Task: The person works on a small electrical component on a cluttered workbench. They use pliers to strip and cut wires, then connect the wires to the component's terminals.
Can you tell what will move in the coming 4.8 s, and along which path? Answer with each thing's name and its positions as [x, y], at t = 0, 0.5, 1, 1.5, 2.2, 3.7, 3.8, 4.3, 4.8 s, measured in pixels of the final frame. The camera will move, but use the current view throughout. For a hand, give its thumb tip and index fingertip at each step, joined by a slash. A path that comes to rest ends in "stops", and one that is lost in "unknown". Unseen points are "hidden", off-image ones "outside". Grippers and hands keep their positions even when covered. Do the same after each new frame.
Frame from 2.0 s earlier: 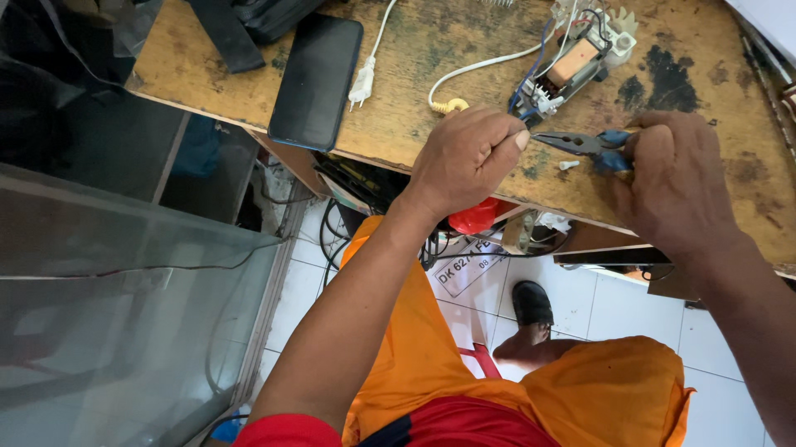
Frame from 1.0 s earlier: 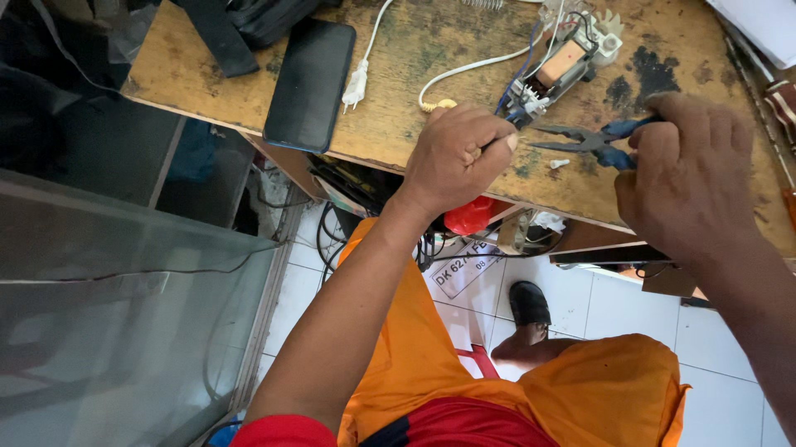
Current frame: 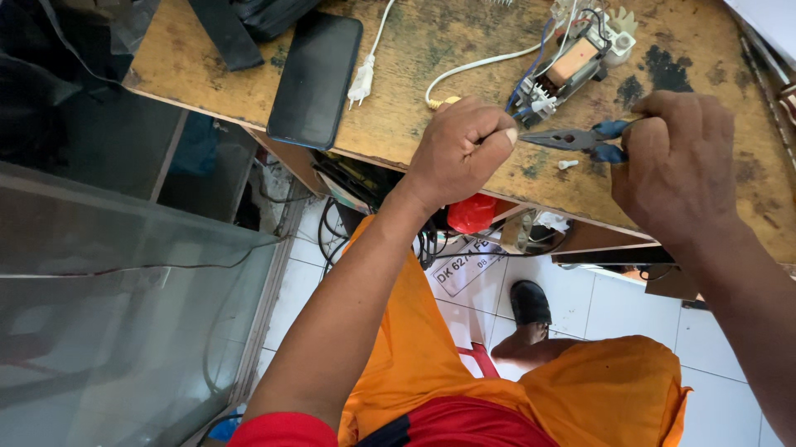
blue-handled needle-nose pliers: [591, 140] [589, 140] [584, 159] [611, 155] [596, 161] [590, 170] [590, 168] [592, 163] [596, 164]
joined blue and white wires: [506, 129] [508, 129] [506, 130] [516, 137] [514, 136] [514, 134] [517, 138] stops
left hand: [509, 132]/[501, 151] [512, 132]/[503, 149] [513, 131]/[509, 144] [523, 141]/[523, 142] [523, 141]/[524, 144] [520, 146]/[508, 164] [523, 144]/[515, 156] [525, 141]/[527, 144] [523, 146]/[527, 148]
right hand: [638, 141]/[645, 142] [617, 157]/[634, 139] [606, 189]/[617, 184] [643, 197]/[651, 191] [626, 198]/[634, 178] [619, 202]/[634, 202] [620, 200]/[634, 200] [622, 200]/[629, 185] [628, 192]/[637, 189]

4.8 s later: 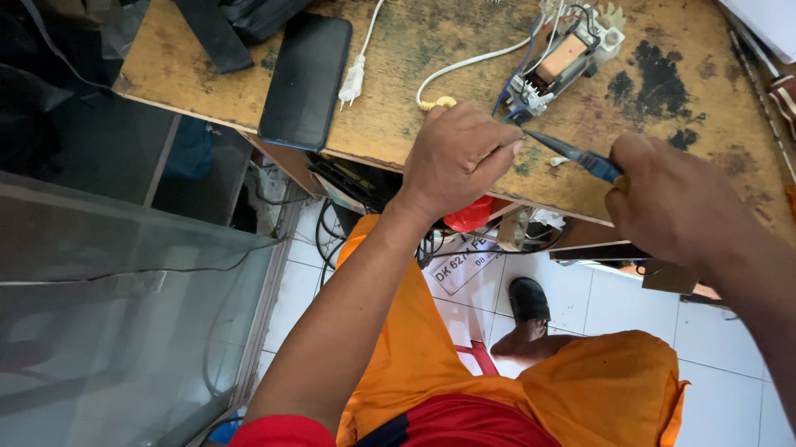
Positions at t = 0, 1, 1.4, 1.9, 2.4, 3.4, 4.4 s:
blue-handled needle-nose pliers: [587, 160] [582, 142] [581, 155] [584, 153] [580, 158] [582, 160] [630, 147]
joined blue and white wires: [507, 139] [504, 123] [504, 128] [507, 132] stops
right hand: [620, 188]/[629, 184] [611, 178]/[623, 151] [611, 183]/[621, 169] [609, 187]/[625, 174] [609, 192]/[622, 190] [610, 195]/[621, 189] [624, 178]/[642, 184]

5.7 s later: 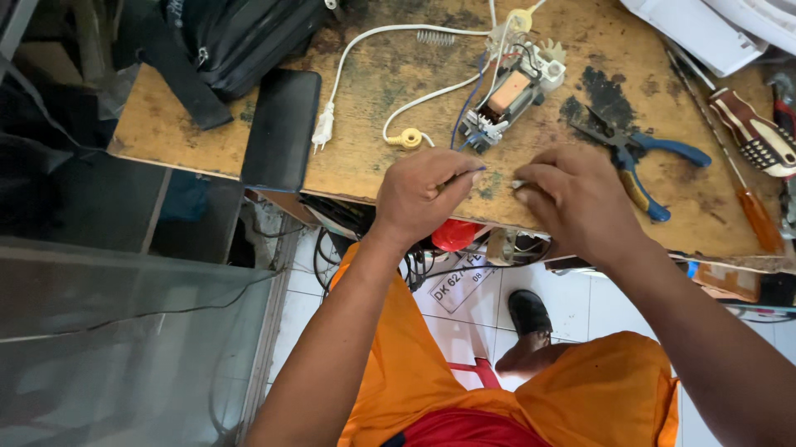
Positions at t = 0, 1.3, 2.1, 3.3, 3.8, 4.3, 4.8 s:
small white wire connector cap: [516, 184] [508, 171] [496, 174] [493, 175] [494, 171] [489, 176] [494, 171]
right hand: [516, 196]/[514, 178] [519, 173]/[518, 172] [507, 174]/[506, 170] [504, 165]/[503, 170] [507, 165]/[506, 171] [501, 169]/[502, 178] [505, 173]/[503, 171]

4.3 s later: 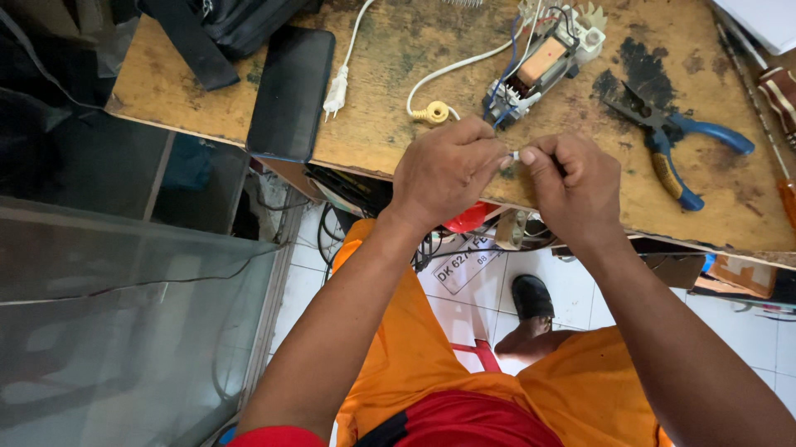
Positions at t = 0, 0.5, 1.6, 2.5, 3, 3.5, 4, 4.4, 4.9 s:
blue-handled needle-nose pliers: [662, 125] [662, 125] [662, 125] [664, 142] [617, 177] [576, 170] [564, 167] stops
small white wire connector cap: [516, 155] [522, 150] [526, 147] [523, 136] stops
joined blue and white wires: [505, 156] [508, 152] [508, 152] [504, 143] stops
right hand: [527, 148]/[528, 158] [531, 153]/[529, 151] [532, 159]/[535, 152] [670, 180]/[706, 171] [623, 221]/[619, 212] [589, 217]/[596, 210] [580, 212]/[589, 199] [574, 213]/[592, 183] [576, 206]/[572, 170]

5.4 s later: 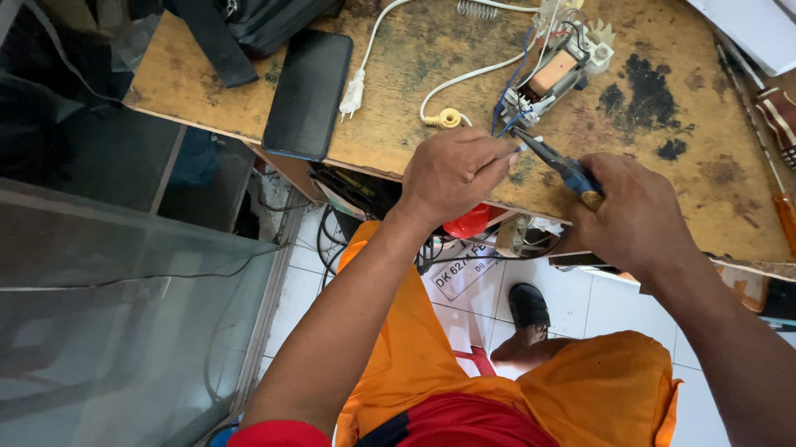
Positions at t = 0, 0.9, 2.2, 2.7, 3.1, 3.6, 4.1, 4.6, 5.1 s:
blue-handled needle-nose pliers: [567, 170] [569, 169] [562, 167] [561, 169] [559, 171] [568, 168] [567, 167] [568, 173] [653, 154]
left hand: [510, 155]/[494, 171] [505, 152]/[508, 160] [502, 154]/[510, 153] [503, 153]/[510, 154] [500, 159]/[481, 172] [499, 156]/[500, 160] [496, 155]/[484, 172] [498, 164]/[483, 169] [498, 161]/[503, 158]
right hand: [580, 208]/[582, 189] [585, 211]/[583, 153] [580, 209]/[575, 173] [579, 211]/[583, 187] [579, 208]/[583, 189] [581, 207]/[576, 172] [581, 203]/[587, 186] [580, 196]/[568, 116] [640, 177]/[659, 151]

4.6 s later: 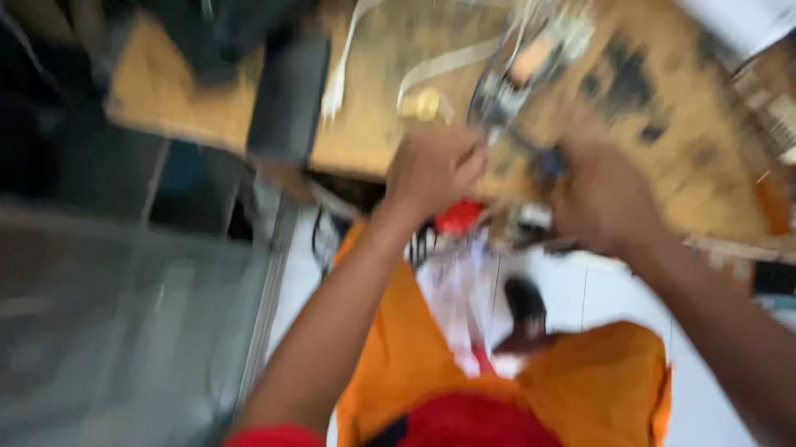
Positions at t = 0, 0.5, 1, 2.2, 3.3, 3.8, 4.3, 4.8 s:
blue-handled needle-nose pliers: [547, 159] [628, 137] [658, 130] [656, 126] [608, 162] [559, 162] stops
left hand: [480, 154]/[466, 161] [480, 151]/[485, 149] [494, 149]/[494, 138] [491, 138]/[492, 123] [492, 137]/[496, 126] [493, 142]/[498, 130] [493, 141]/[496, 134] [494, 141]/[499, 138]
right hand: [561, 181]/[546, 103] [620, 160]/[637, 134] [645, 144]/[681, 116] [642, 146]/[681, 111] [592, 186]/[602, 187] [551, 184]/[557, 150] [547, 187]/[554, 153] [546, 184]/[560, 174]

